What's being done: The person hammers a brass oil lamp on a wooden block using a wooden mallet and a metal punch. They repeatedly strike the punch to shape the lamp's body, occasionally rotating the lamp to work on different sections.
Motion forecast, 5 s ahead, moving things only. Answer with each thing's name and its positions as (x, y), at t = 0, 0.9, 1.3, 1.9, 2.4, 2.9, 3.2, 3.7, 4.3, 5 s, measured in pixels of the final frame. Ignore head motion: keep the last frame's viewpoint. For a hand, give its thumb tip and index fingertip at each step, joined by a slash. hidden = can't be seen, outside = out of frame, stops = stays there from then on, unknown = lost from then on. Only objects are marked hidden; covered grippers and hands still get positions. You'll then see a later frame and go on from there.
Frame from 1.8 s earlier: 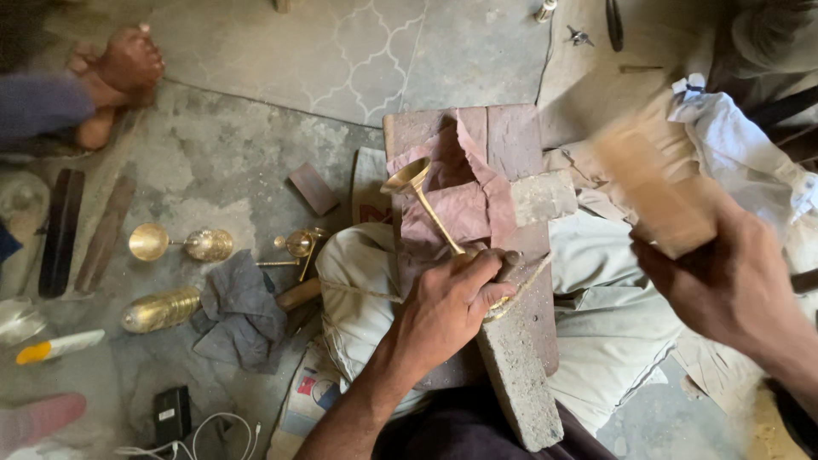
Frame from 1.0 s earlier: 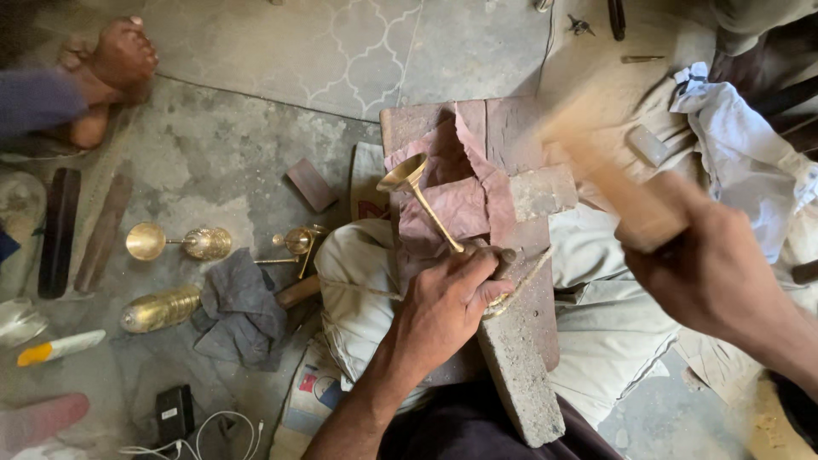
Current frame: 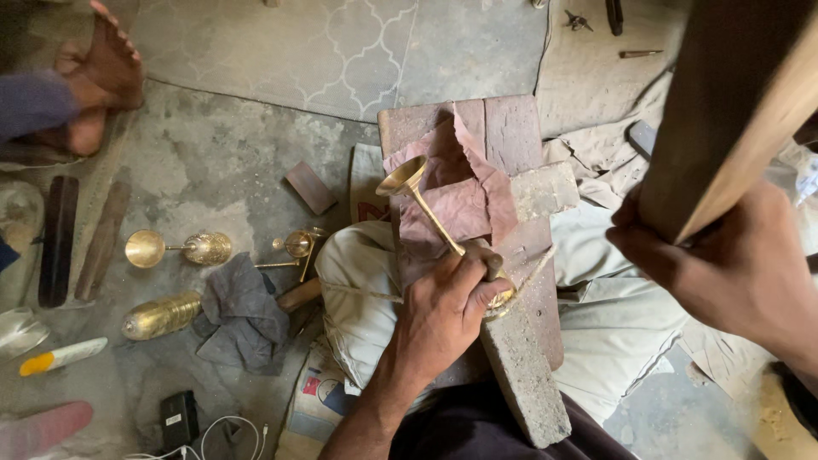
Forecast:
wooden bar mallet: (729, 109) (691, 125) (563, 213) (554, 206) (536, 218) (541, 253) (528, 250) (538, 263) (734, 120) (566, 218)
metal punch: (492, 267) (487, 268) (488, 271) (480, 272) (478, 280) hidden hidden hidden (489, 262) (487, 262)
left hand: (508, 286)/(492, 265) (506, 285)/(490, 263) (504, 291)/(490, 273) (501, 289)/(482, 275) (500, 290)/(482, 274) (495, 294)/(481, 272) (489, 301)/(478, 276) (473, 301)/(465, 296) (507, 277)/(491, 257) (505, 276)/(483, 269)
right hand: (631, 247)/(636, 228) (626, 246)/(636, 204) (628, 240)/(623, 197) (611, 227)/(615, 181) (626, 247)/(628, 206) (645, 247)/(621, 212) (633, 253)/(624, 213) (637, 270)/(623, 225) (632, 253)/(654, 227) (659, 233)/(644, 204)

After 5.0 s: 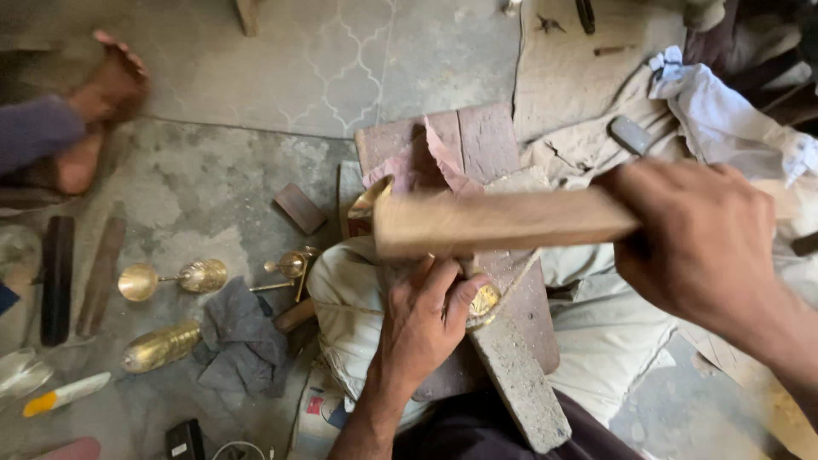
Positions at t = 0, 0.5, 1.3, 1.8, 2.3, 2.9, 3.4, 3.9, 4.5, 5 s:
wooden bar mallet: (543, 217) (572, 225) (616, 233) (573, 244) (592, 193) (551, 242) (530, 252) (403, 376) (423, 385) (527, 329)
metal punch: (467, 266) (487, 259) (518, 248) (497, 258) (457, 270) hidden hidden (424, 325) (426, 321) (409, 308)
left hand: (484, 278)/(463, 272) (487, 263)/(470, 248) (478, 266)/(511, 243) (470, 276)/(490, 254) (478, 274)/(457, 262) (444, 275)/(429, 266) (457, 298)/(441, 289) (466, 312)/(458, 299) (456, 314)/(449, 301) (438, 299)/(421, 292)
right hand: (635, 227)/(617, 199) (666, 245)/(654, 216) (614, 273)/(634, 243) (649, 275)/(645, 246) (613, 237)/(651, 200) (630, 254)/(621, 210) (623, 262)/(606, 215) (475, 304)/(456, 260) (512, 319)/(498, 275) (648, 303)/(619, 256)

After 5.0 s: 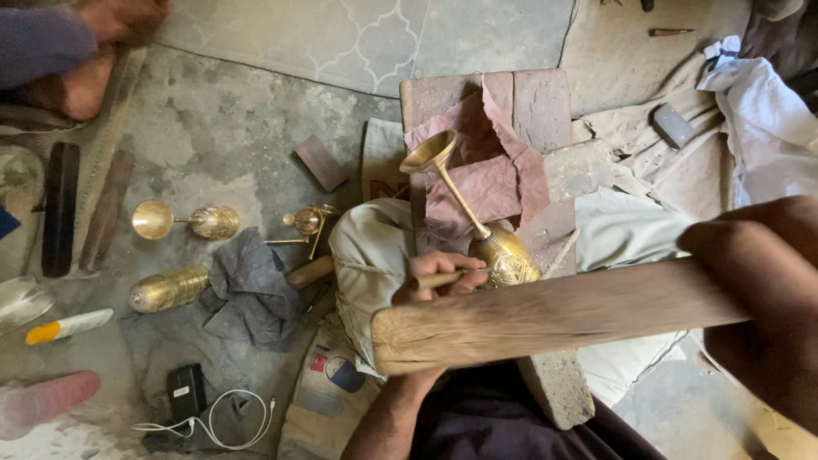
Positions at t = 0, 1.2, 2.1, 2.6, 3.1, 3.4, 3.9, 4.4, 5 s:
wooden bar mallet: (575, 310) (650, 260) (744, 219) (570, 239) (668, 242) (635, 293) (572, 361) stops
metal punch: (445, 279) hidden (482, 256) (444, 259) (408, 262) (367, 294) (433, 294) stops
goblet-shaped brass oil lamp: (473, 220) (473, 220) (473, 220) (473, 220) (473, 220) (473, 220) (473, 220) (463, 237) (453, 223)
left hand: (476, 272)/(459, 263) (498, 267)/(546, 237) (511, 269)/(495, 251) (497, 267)/(493, 241) (437, 262)/(438, 255) (385, 294)/(371, 283) (452, 308)/(424, 278) (453, 298)/(433, 279) (451, 297)/(432, 272)
right hand: (710, 294)/(692, 242) (728, 265)/(730, 255) (687, 284)/(722, 280) (660, 245)/(656, 194) (681, 281)/(714, 270) (611, 342)/(641, 335) (529, 254)/(529, 233) (481, 234)/(495, 211) (527, 226)/(518, 215)

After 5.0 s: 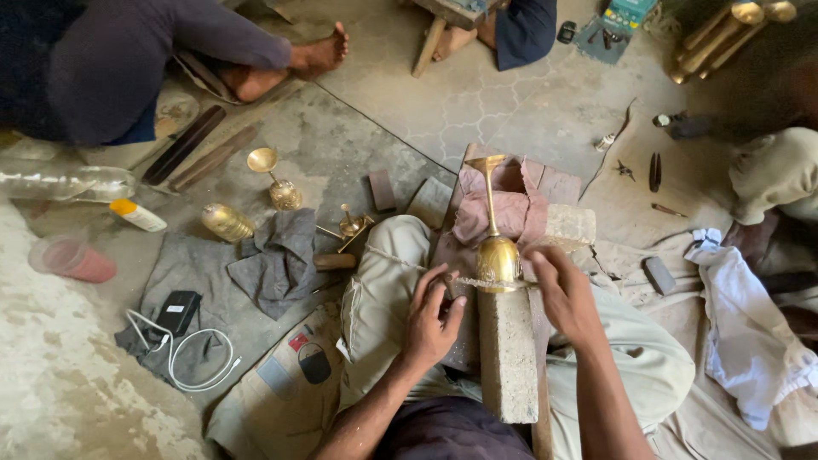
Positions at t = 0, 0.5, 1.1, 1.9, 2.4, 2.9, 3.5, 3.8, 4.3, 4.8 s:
wooden bar mallet: (542, 428) (532, 441) (619, 143) (536, 153) (546, 164) (585, 133) (589, 200) (601, 183) (606, 187) (708, 271)
metal punch: (447, 294) (454, 237) (463, 237) (474, 234) (482, 235) (497, 237) (506, 237) (510, 237) (521, 236) (474, 216)
left hand: (461, 299)/(453, 274) (472, 248)/(462, 237) (485, 244)/(470, 250) (495, 243)/(483, 244) (504, 244)/(489, 251) (511, 245)/(496, 246) (521, 247)/(502, 248) (520, 249)/(506, 241) (528, 253)/(516, 236) (491, 229)/(480, 224)
right hand: (536, 261)/(531, 258) (531, 426)/(539, 415) (639, 222)/(671, 172) (604, 172)/(583, 156) (627, 200)/(616, 165) (645, 202)/(638, 163) (658, 233)/(644, 198) (657, 230)/(650, 193) (645, 235)/(646, 198) (698, 356)/(709, 337)

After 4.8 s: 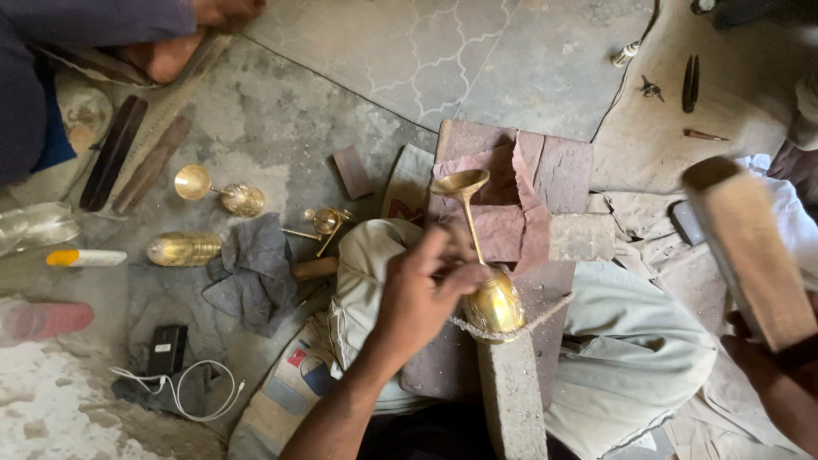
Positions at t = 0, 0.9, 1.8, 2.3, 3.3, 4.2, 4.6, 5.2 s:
wooden bar mallet: (751, 253) (694, 250) (627, 255) (631, 259) (595, 272) (509, 222) (542, 221) (565, 153)
metal punch: (460, 243) (540, 253) (514, 266) (503, 275) hidden hidden hidden (470, 266)
left hand: (484, 262)/(469, 251) (530, 277)/(540, 248) (519, 285)/(502, 267) (508, 290)/(504, 269) (487, 286)/(475, 272) (484, 280)/(475, 271) (490, 277)/(479, 274) (501, 275)/(487, 271)
right hand: (726, 340)/(740, 317) (684, 308)/(708, 271) (694, 283)/(706, 238) (701, 273)/(709, 232) (699, 309)/(676, 250) (598, 198)/(586, 155) (634, 208)/(599, 165) (650, 212)/(639, 168)

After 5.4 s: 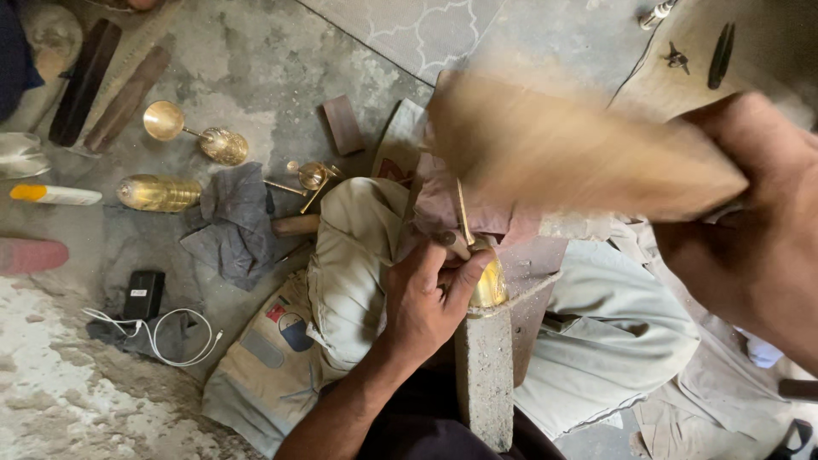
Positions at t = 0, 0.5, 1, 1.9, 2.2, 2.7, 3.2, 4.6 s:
wooden bar mallet: (594, 151) (580, 221) (614, 234) (667, 302) (605, 362) (708, 295) (706, 244) (625, 289)
metal punch: (455, 245) hidden hidden (398, 246) (411, 241) (533, 235) (532, 239) (479, 276)
left hand: (485, 258)/(468, 251) (492, 266)/(472, 258) (501, 269)/(480, 263) (428, 262)/(417, 258) (429, 256)/(422, 248) (521, 266)/(526, 226) (497, 252)/(520, 235) (487, 297)/(486, 260)
right hand: (670, 216)/(661, 155) (694, 227)/(681, 165) (686, 258)/(695, 206) (623, 356)/(657, 348) (564, 398)/(586, 387) (655, 363)/(714, 330) (704, 325)/(734, 278) (704, 340)/(705, 277)

